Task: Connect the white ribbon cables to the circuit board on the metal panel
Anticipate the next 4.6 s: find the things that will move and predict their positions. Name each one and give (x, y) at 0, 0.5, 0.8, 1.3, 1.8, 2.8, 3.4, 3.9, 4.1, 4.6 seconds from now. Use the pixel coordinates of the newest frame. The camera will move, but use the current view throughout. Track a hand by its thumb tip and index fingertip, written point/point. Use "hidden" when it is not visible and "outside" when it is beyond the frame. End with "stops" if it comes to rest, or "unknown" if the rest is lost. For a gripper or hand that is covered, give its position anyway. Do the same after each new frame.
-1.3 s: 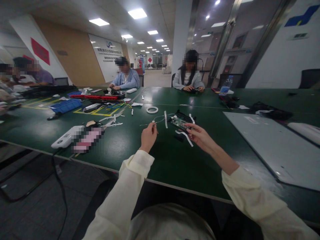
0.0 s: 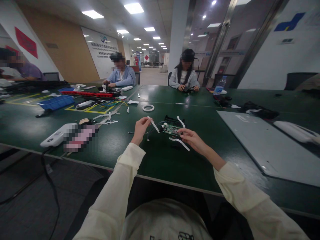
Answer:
green circuit board in black bracket with wires and white strips: (171, 129) (171, 130) (172, 129) (170, 129) (177, 120) (171, 124) (172, 124) (173, 124) (174, 124) (171, 121)
flat gray metal panel: (270, 143) (270, 143) (270, 143) (270, 143) (270, 143) (267, 143) (268, 143) (251, 143) (239, 138) (212, 137)
left hand: (152, 120)/(153, 121) (156, 126)/(155, 123) (156, 125)/(154, 120) (153, 124)/(150, 117) (175, 132)/(175, 132) (165, 122)/(166, 122) (166, 122)/(167, 123) (166, 122)/(168, 123) (166, 122)/(168, 122) (162, 118)/(165, 119)
right hand: (181, 136)/(178, 132) (182, 137)/(179, 132) (183, 136)/(180, 132) (181, 134)/(178, 129) (186, 128)/(184, 124) (223, 128)/(229, 126) (220, 130)/(223, 127) (212, 128)/(211, 126) (204, 129)/(202, 127) (186, 139)/(180, 137)

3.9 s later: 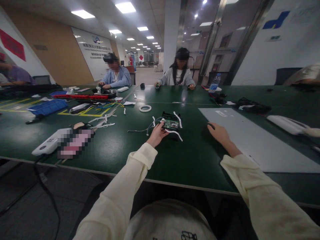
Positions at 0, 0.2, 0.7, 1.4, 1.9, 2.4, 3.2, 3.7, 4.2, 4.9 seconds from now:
green circuit board in black bracket with wires and white strips: (171, 124) (171, 123) (168, 121) (171, 122) (175, 125) (174, 125) (172, 129) (173, 130) stops
flat gray metal panel: (247, 138) (235, 135) (210, 135) (187, 137) (173, 140) stops
left hand: (163, 122)/(165, 123) (164, 122)/(166, 123) (160, 118)/(163, 119) (164, 120)/(165, 121) (167, 124)/(169, 125) (166, 124)/(169, 125) (163, 142)/(166, 141) (172, 135)/(172, 126) (172, 133)/(175, 130) (171, 134)/(175, 132)
right hand: (209, 126)/(208, 123) (202, 127)/(199, 125) (184, 138)/(178, 137) (175, 157)/(170, 158) (171, 163)/(162, 158) (189, 121)/(185, 123) (180, 130)/(182, 126) (181, 129)/(182, 126) (183, 131)/(185, 124) (189, 130)/(188, 131)

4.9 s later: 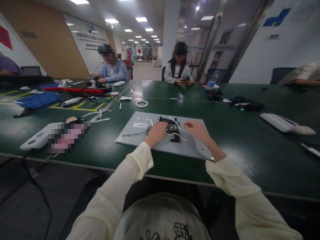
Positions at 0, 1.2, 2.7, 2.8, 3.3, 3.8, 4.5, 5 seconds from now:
left hand: (167, 130)/(170, 127) (172, 127)/(174, 128) (174, 131)/(174, 131) (174, 131)/(173, 135) (174, 131)/(173, 136) (172, 127)/(172, 131) (176, 131)/(171, 137) (174, 132)/(172, 135)
right hand: (185, 126)/(183, 127) (180, 130)/(178, 130) (180, 130)/(185, 135) (180, 130)/(185, 135) (181, 132)/(180, 135) (181, 130)/(185, 137) stops

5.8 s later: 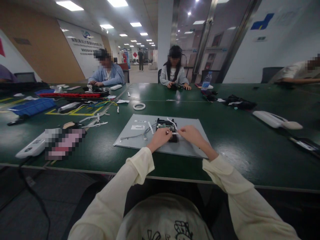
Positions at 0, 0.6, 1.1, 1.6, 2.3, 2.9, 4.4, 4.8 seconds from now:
left hand: (171, 132)/(170, 136) (171, 136)/(168, 138) (169, 136)/(164, 137) (165, 128)/(163, 131) (167, 118)/(168, 117) (168, 116)/(169, 117) (167, 124)/(171, 121) (166, 123)/(169, 117)
right hand: (178, 131)/(181, 136) (178, 133)/(182, 137) (181, 134)/(185, 132) (183, 124)/(181, 124) (176, 125)/(175, 123) (176, 124)/(175, 124) (176, 123)/(177, 123) (178, 121)/(179, 120)

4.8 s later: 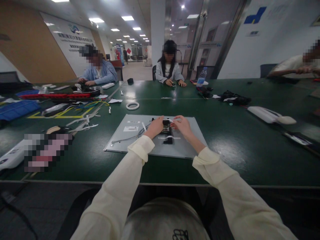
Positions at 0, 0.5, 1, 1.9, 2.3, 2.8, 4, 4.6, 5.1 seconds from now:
left hand: (161, 123)/(164, 117) (162, 123)/(163, 116) (162, 123)/(165, 121) (162, 124)/(166, 121) (162, 123)/(164, 120) (142, 116)/(147, 114) (143, 118)/(142, 119) (144, 122)/(143, 121) (143, 122)/(144, 122)
right hand: (173, 121)/(174, 119) (172, 119)/(173, 118) (173, 122)/(174, 121) (174, 126)/(177, 123) (177, 126)/(178, 123) (174, 121)/(176, 121) (155, 135)/(152, 124) (148, 134)/(146, 134) (146, 135)/(141, 133)

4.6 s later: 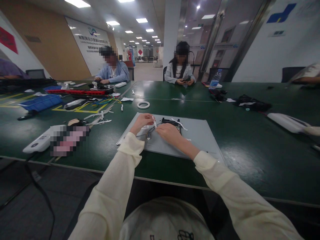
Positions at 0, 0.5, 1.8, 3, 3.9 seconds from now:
green circuit board in black bracket with wires and white strips: (171, 126) (171, 126) (171, 126) (180, 122) (229, 127)
flat gray metal panel: (171, 137) (171, 137) (171, 137) (184, 132) (238, 137)
left hand: (156, 120)/(155, 120) (154, 121)/(155, 121) (151, 124)/(153, 121) (147, 119)/(148, 117) (150, 122)/(152, 122)
right hand: (159, 132)/(157, 133) (157, 133)/(152, 131) (152, 141)/(146, 135) (156, 136)/(152, 128) (197, 123)/(197, 118)

